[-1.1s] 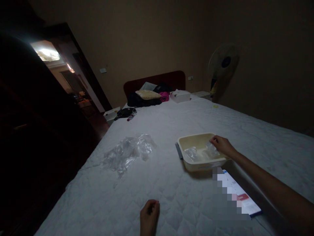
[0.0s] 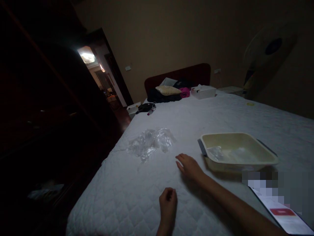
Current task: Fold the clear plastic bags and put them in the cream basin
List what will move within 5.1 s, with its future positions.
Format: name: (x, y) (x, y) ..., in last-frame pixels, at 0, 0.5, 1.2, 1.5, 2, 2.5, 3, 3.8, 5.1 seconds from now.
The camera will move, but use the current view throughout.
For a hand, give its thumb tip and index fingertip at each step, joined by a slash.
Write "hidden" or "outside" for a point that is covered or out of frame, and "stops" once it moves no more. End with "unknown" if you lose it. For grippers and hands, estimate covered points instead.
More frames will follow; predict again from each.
clear plastic bag: hidden hidden (166, 140) (181, 162) (168, 189) (165, 183) (166, 195) (173, 206) (177, 208)
left hand: (175, 190)/(176, 194) (166, 155)/(169, 152) (180, 145)/(181, 144) (160, 153)/(160, 150) (147, 191)/(145, 182) (169, 200)/(170, 195) (150, 179)/(159, 187) (162, 192)/(169, 194) (158, 185)/(164, 184)
right hand: (179, 163)/(177, 159) (175, 177)/(172, 172) (177, 176)/(173, 171) (177, 175)/(173, 172) (185, 176)/(186, 166) (182, 176)/(182, 167) (182, 177)/(180, 172) (179, 184)/(180, 171) (178, 181)/(178, 165)

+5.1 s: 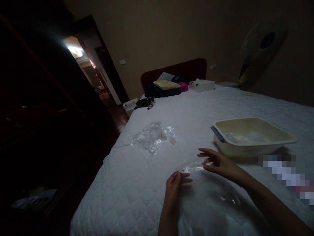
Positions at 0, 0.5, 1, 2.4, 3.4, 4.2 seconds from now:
clear plastic bag: (206, 193) (202, 192) (214, 186) (203, 181) (201, 180) (201, 179)
left hand: (180, 172)/(184, 172) (178, 174)/(185, 175) (186, 186)/(196, 179) (182, 192)/(186, 186) (183, 198)/(189, 198) (185, 195)/(188, 188)
right hand: (203, 166)/(198, 151) (208, 159)/(206, 158) (219, 155)/(215, 152) (196, 222)/(192, 223) (196, 220)/(195, 225) (202, 186)/(202, 187)

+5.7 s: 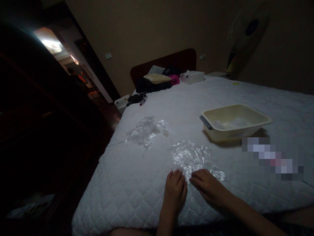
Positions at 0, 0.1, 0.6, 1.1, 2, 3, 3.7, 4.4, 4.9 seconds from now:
left hand: (184, 183)/(187, 177) (183, 183)/(187, 177) (183, 185)/(187, 177) (184, 185)/(187, 178) (185, 185)/(187, 178) (184, 187)/(189, 177) (194, 190)/(197, 181) stops
right hand: (198, 185)/(190, 181) (197, 184)/(191, 182) (195, 193)/(189, 182) (198, 191)/(189, 187) (194, 172)/(191, 167) (198, 172)/(191, 169) (210, 189)/(203, 185) (212, 187)/(203, 186) (200, 171)/(195, 168)

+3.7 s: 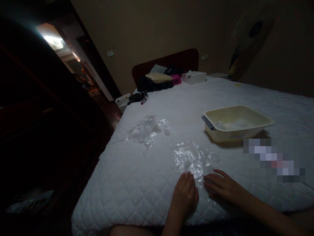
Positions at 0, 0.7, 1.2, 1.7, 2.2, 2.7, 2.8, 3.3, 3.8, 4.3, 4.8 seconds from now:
left hand: (195, 189)/(198, 180) (196, 190)/(198, 181) (196, 189)/(197, 181) (196, 190)/(197, 181) (196, 190)/(198, 180) (200, 189)/(200, 180) (199, 189)/(200, 181) (201, 192)/(201, 181) (201, 191)/(201, 182) (201, 192)/(202, 180) (203, 193)/(202, 180)
right hand: (211, 189)/(204, 185) (213, 187)/(204, 186) (201, 171)/(197, 168) (196, 165)/(193, 166) (210, 164)/(204, 159) (217, 173)/(208, 170) (217, 175)/(207, 172) (215, 177)/(209, 175) (202, 167)/(199, 162) (200, 169)/(200, 170) (221, 162)/(216, 158)

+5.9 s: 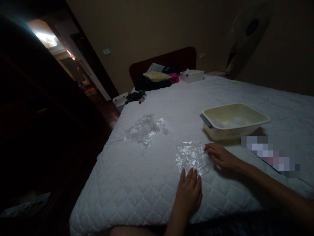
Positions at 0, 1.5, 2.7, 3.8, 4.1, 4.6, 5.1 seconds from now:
clear plastic bag: (192, 157) (194, 158) (188, 158) (188, 157) (188, 156) (185, 156) (186, 154)
left hand: (202, 191)/(201, 177) (176, 165)/(179, 163) (175, 152)/(174, 152) stops
right hand: (210, 157)/(207, 157) (211, 150)/(209, 152) (197, 145)/(195, 144) (207, 153)/(210, 156) (204, 148)/(205, 150) (193, 161)/(190, 152) (196, 144)/(193, 144)

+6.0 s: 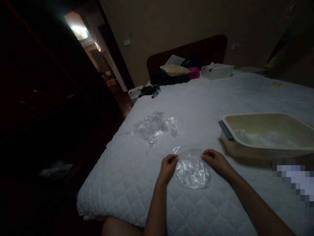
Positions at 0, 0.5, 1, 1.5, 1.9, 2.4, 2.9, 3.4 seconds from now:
left hand: (178, 159)/(178, 156) (176, 160)/(178, 158) (174, 161)/(177, 158) (177, 172)/(181, 166) (178, 172)/(181, 171) (174, 163)/(173, 171) (179, 167)/(176, 169) (179, 170)/(176, 167)
right hand: (202, 156)/(203, 154) (205, 158)/(204, 157) (204, 154)/(205, 157) (204, 157)/(203, 157) (208, 155)/(207, 153) (203, 161)/(207, 168) (205, 165)/(205, 167) (203, 166)/(203, 166)

